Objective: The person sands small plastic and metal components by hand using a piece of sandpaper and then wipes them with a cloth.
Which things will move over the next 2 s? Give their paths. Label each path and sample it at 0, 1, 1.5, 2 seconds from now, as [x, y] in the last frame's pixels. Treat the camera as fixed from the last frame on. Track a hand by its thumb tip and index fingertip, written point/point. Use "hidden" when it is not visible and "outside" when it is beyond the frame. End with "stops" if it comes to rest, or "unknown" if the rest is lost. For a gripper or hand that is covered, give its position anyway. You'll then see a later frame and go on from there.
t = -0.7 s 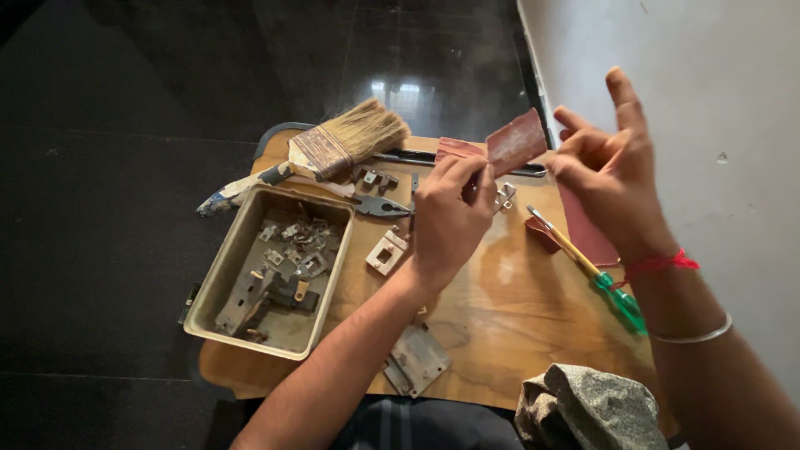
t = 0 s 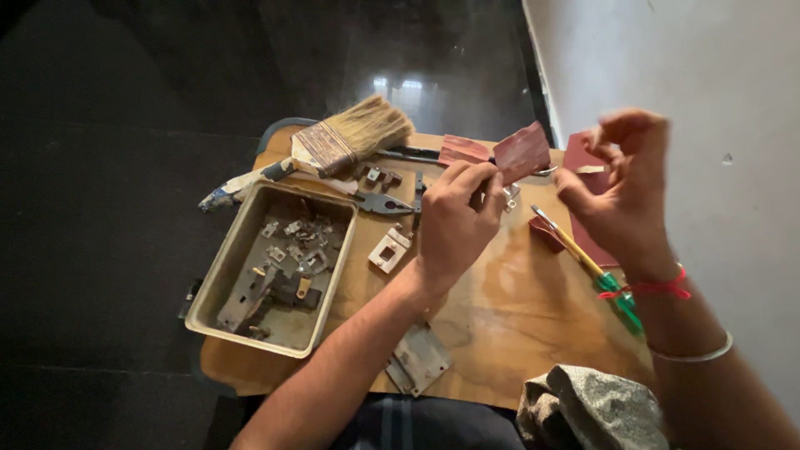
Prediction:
small worn reddish sandpaper piece: [521, 153] [531, 176] [532, 191] [535, 193]
left hand: [496, 176]/[493, 168] [500, 193]/[497, 184] [503, 207]/[501, 201] [500, 209]/[500, 204]
right hand: [560, 179]/[617, 102] [582, 197]/[615, 161] [557, 212]/[603, 122] [585, 231]/[676, 140]

